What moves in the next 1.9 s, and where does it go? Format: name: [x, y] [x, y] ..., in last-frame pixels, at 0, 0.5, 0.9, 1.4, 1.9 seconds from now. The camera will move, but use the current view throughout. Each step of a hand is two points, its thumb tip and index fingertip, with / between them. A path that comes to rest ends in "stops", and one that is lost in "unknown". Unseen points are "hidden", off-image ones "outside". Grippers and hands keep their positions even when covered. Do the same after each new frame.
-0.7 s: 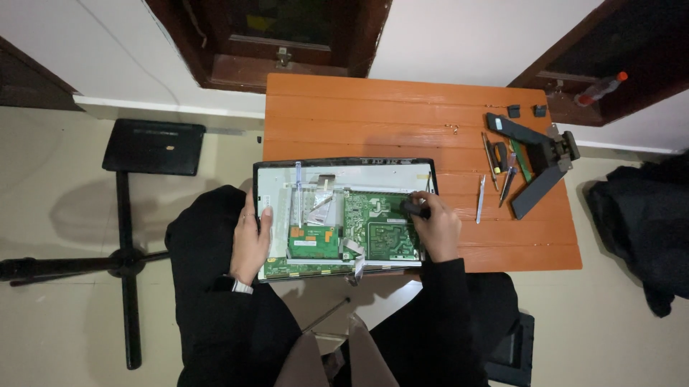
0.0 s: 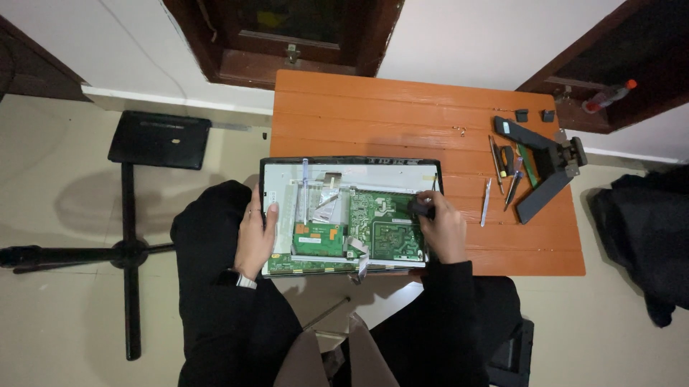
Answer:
black-handled screwdriver: [422, 209] [419, 205] [418, 206] [416, 207] [509, 220]
right hand: [420, 213]/[421, 198] [417, 212]/[422, 196] [416, 210]/[420, 199] [416, 213]/[420, 199] [492, 205]/[496, 206]

